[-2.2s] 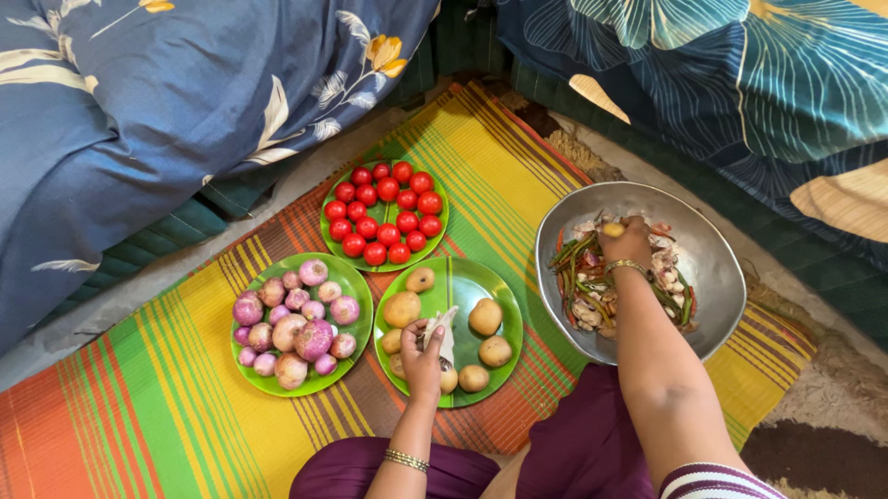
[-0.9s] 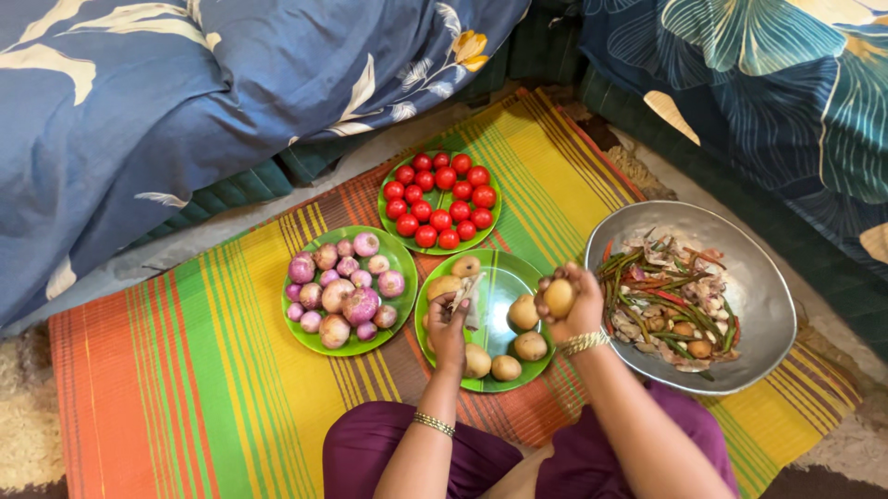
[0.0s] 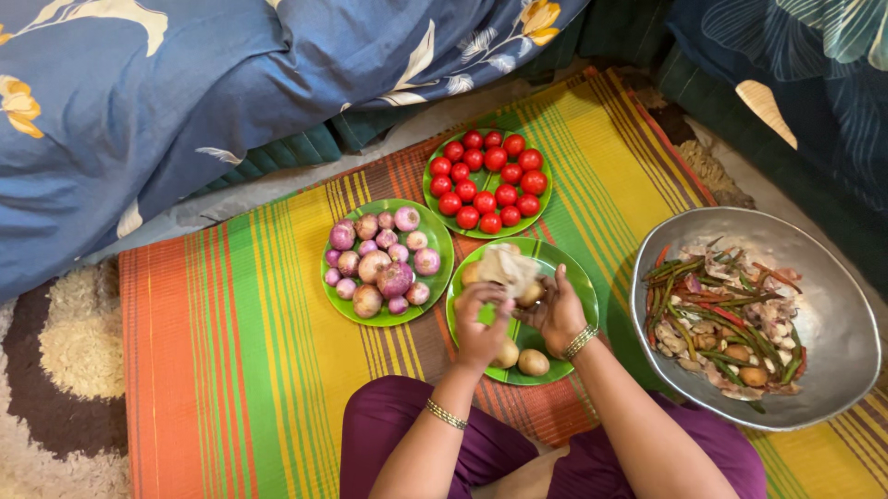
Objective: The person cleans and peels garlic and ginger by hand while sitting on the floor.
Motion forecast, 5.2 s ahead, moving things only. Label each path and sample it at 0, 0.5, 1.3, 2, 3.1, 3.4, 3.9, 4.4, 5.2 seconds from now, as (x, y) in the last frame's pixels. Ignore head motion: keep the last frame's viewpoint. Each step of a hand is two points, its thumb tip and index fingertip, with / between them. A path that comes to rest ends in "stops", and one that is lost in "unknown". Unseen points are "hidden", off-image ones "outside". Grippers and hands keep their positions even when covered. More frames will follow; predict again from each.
off-white wiping cloth: (505, 269) (512, 277) (487, 273) (497, 270) (487, 286) (497, 291) (490, 293) (511, 285) (513, 305)
small round potato: (529, 291) (515, 290) (492, 290) (498, 292) (508, 295) (515, 294) (511, 288) hidden hidden
left hand: (511, 301)/(503, 297) (516, 292)/(497, 272) (475, 282)/(495, 286) (486, 283)/(495, 279) (499, 285)/(493, 284) (507, 295)/(502, 278) (466, 284)/(492, 278) (487, 285)/(507, 269) (504, 290)/(526, 292)
right hand: (564, 267)/(526, 275) (548, 265)/(512, 267) (500, 299)/(497, 275) (498, 302)/(503, 283) (508, 290)/(508, 276) (511, 290)/(510, 276) (505, 295)/(511, 273) (512, 286)/(510, 289) (525, 287)/(524, 284)

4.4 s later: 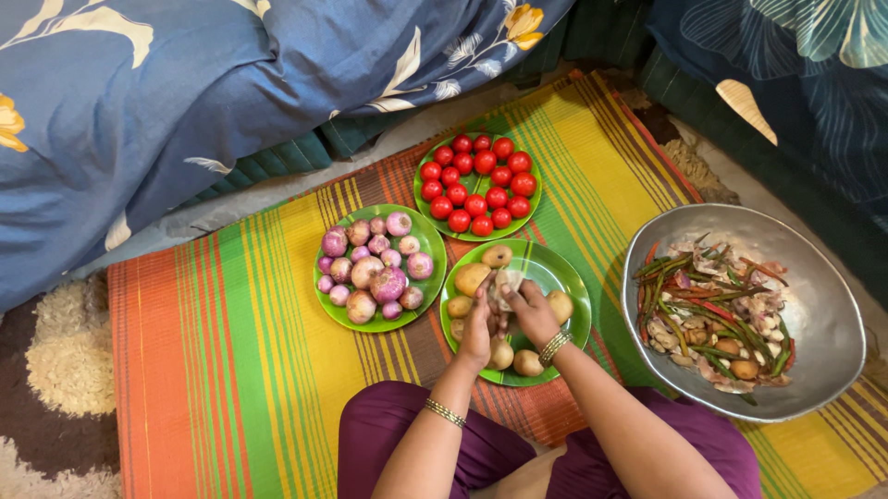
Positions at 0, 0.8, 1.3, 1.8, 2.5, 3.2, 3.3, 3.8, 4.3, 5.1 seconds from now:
off-white wiping cloth: (504, 288) (507, 308) (509, 296) (495, 289) (534, 273) (556, 293) (556, 295) (568, 304) (560, 313) (552, 310)
small round potato: hidden hidden (495, 328) (491, 309) (518, 292) (536, 312) (537, 314) (545, 315) (540, 328) (530, 325)
green plate of onions: (380, 268) (380, 268) (380, 268) (380, 268) (380, 268) (374, 267) (374, 266) (363, 266) (345, 273) (350, 274)
left hand: (480, 289)/(499, 272) (497, 293)/(519, 295) (482, 294)/(496, 289) (468, 291)/(490, 282) (419, 295)/(410, 289) (372, 307)/(379, 304) (382, 305)/(390, 299) (361, 316)/(371, 311) (299, 298)/(307, 287) (448, 242)/(450, 237)
right hand: (505, 289)/(503, 292) (518, 290)/(517, 287) (521, 277)/(524, 282) (483, 325)/(500, 286) (517, 280)/(524, 281) (535, 300)/(543, 295) (536, 302)/(546, 298) (546, 310)/(559, 305) (538, 324)/(551, 310) (530, 320)/(545, 302)

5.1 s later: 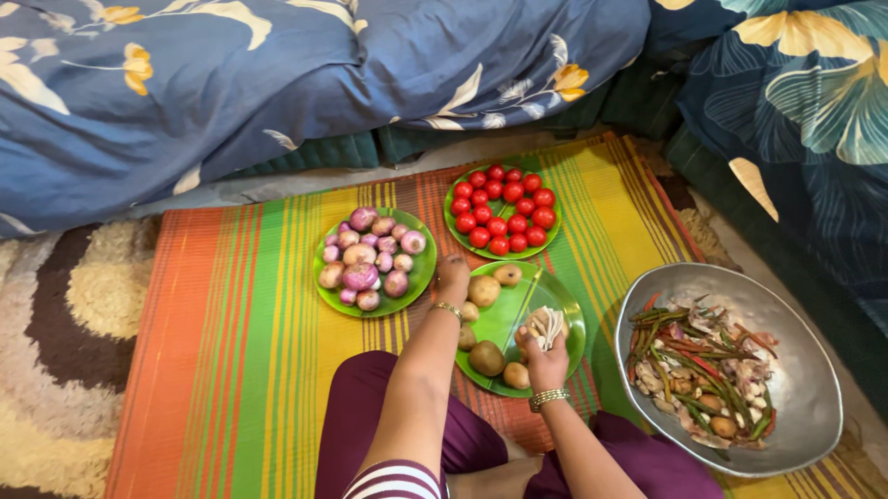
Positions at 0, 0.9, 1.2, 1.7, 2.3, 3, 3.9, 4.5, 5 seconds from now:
off-white wiping cloth: (547, 326) (546, 327) (545, 326) (552, 316) (589, 319) (596, 322) (630, 304) (656, 352) (656, 352)
small round potato: (524, 335) (527, 332) (528, 333) (533, 333) (584, 357) (589, 361) (547, 303) (551, 307) (544, 306)
left hand: (464, 254)/(467, 251) (454, 240)/(449, 240) (446, 240)/(439, 236) (498, 293)/(496, 281) (575, 334)/(562, 330) (603, 364)/(575, 335) (552, 305)/(540, 291) (546, 307)/(531, 288) (515, 278)/(515, 273)
right hand: (525, 330)/(542, 319) (526, 332)/(539, 324) (525, 331)/(539, 322) (540, 318)/(545, 312) (590, 320)/(576, 323) (592, 324)/(589, 324) (616, 306)/(630, 298) (592, 305)/(621, 291) (533, 326)/(557, 299)

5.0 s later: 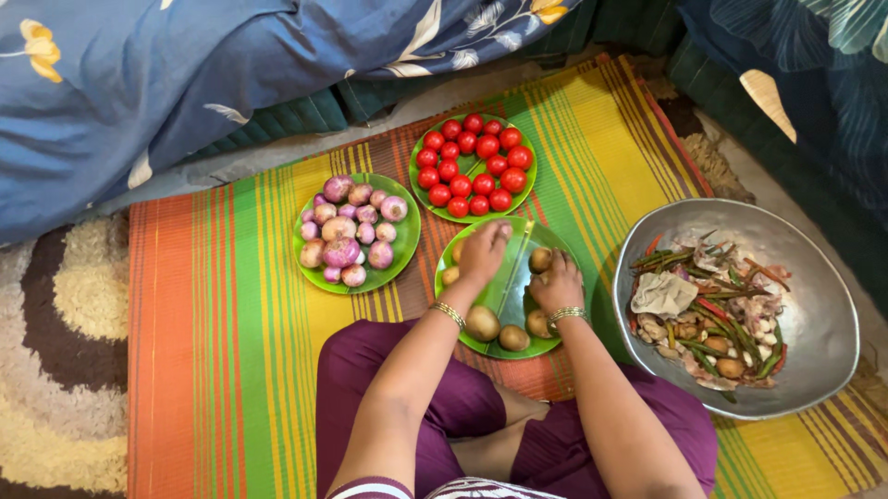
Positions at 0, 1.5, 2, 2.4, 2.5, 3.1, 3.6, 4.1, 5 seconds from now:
small round potato: (541, 259) (526, 248) (526, 274) stops
green plate of potatoes: (509, 287) (509, 287) (509, 287) (511, 283) (511, 291) (511, 291) (510, 288) (539, 273) (605, 192)
small potato with dark spot: hidden (502, 231) (496, 261) stops
left hand: (507, 233)/(508, 227) (500, 236)/(498, 222) (454, 221)/(464, 220) (441, 246)/(454, 249) (451, 258)/(459, 260) (455, 263)/(464, 261) (419, 264)/(421, 267) (438, 248)/(444, 241) (520, 299)/(467, 256)
right hand: (533, 281)/(557, 250) (531, 279)/(551, 253) (578, 243)/(572, 239) (572, 264)/(568, 257) (556, 275)/(560, 262) (540, 287)/(557, 266) (565, 300)/(587, 302) (575, 306)/(577, 317) (585, 236)/(577, 236)

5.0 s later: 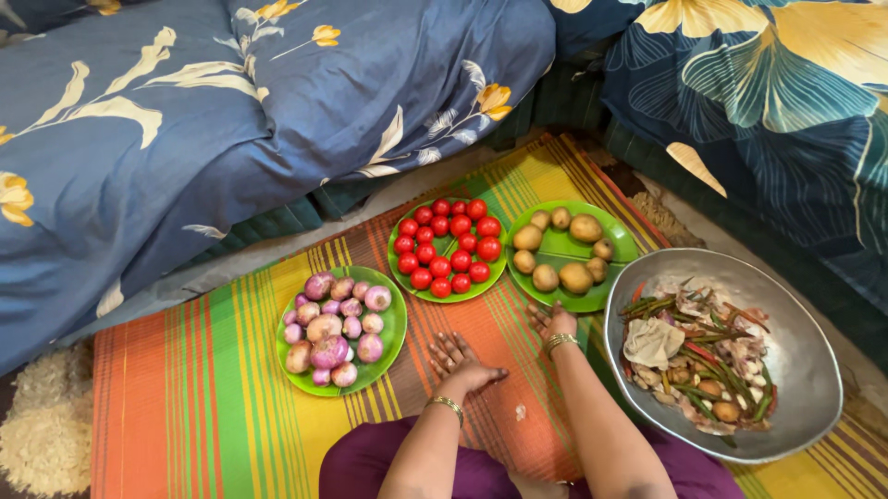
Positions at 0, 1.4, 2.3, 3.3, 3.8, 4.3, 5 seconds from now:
off-white wiping cloth: (652, 342) (652, 342) (652, 342) (652, 342) (652, 342) (652, 342) (638, 312)
green plate of potatoes: (570, 256) (580, 219) stops
piece of ginger: hidden hidden hidden hidden (601, 305) (480, 378) (483, 371)
left hand: (507, 370)/(449, 331) (510, 365)/(475, 321) (537, 378)/(539, 368) (482, 354)/(488, 346) (506, 364)/(524, 360) (477, 358)/(486, 356) (476, 355)/(492, 365)
right hand: (557, 296)/(549, 296) (565, 326)/(562, 323) (663, 326)/(665, 318) (619, 317)/(646, 310) (611, 314)/(602, 296) (634, 290)/(647, 287) (646, 293)/(651, 281)

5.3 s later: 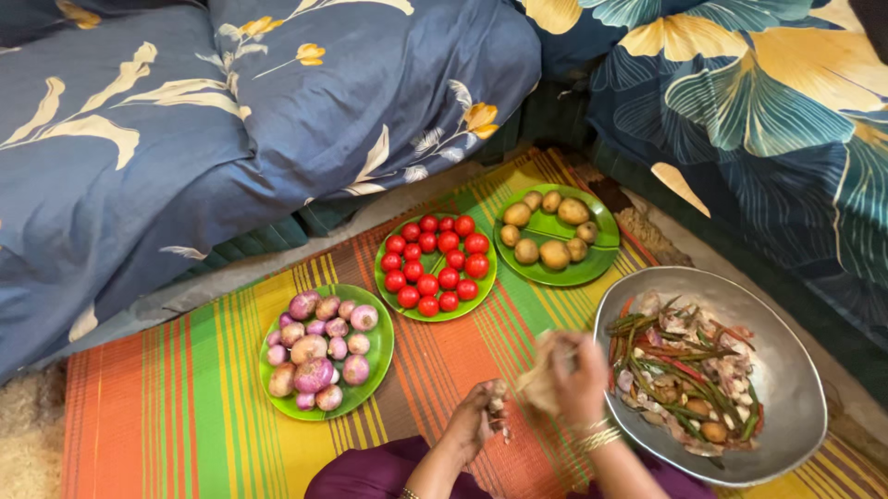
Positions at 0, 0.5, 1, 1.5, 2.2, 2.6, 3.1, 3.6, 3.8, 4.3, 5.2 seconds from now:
off-white wiping cloth: (544, 377) (488, 386) (508, 384) (490, 411) (510, 394) (502, 407) (506, 409) (502, 406) (508, 405) (499, 409) (494, 417)
piece of ginger: (495, 403) hidden hidden hidden (482, 401) (489, 401) (498, 401) hidden hidden hidden (467, 380)
left hand: (489, 383)/(502, 386) (488, 385)/(504, 392) (499, 395)/(509, 409) (482, 389)/(497, 411) (495, 398)/(494, 391) (493, 412)/(494, 392) (499, 410)/(492, 396) (498, 401)/(494, 428) (504, 406)/(501, 428) (490, 411)/(487, 389) (465, 390)/(461, 373)
right hand: (552, 349)/(559, 341) (483, 384)/(493, 369) (509, 369)/(515, 361) (481, 414)/(485, 382) (508, 380)/(515, 369) (486, 397)/(496, 393) (507, 379)/(509, 389) (493, 393)/(498, 387) (504, 385)/(503, 392) (485, 393)/(493, 396) (488, 387)/(499, 404)

